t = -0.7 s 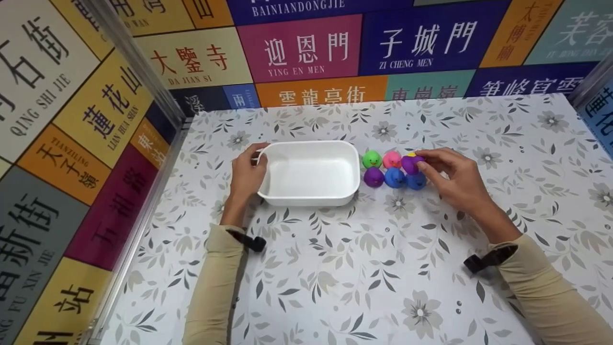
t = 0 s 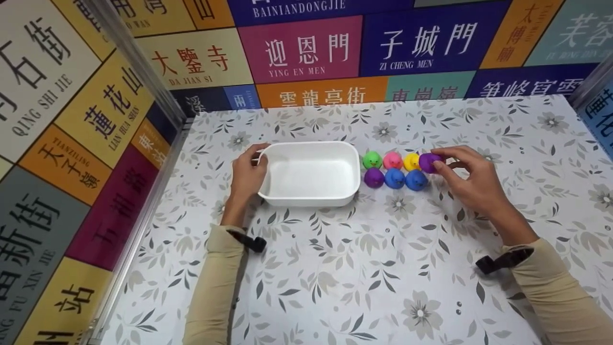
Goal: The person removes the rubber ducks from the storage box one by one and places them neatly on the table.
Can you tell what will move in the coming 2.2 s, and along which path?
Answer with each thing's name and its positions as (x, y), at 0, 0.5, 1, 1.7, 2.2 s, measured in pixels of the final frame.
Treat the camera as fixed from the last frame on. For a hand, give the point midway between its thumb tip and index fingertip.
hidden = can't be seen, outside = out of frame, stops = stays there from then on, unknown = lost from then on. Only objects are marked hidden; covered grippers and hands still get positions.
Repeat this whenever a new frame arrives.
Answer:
purple rubber duck: (430, 163) (434, 171) (438, 176) (436, 181) (435, 182)
right hand: (440, 155) (444, 164) (446, 169) (443, 175) (440, 174)

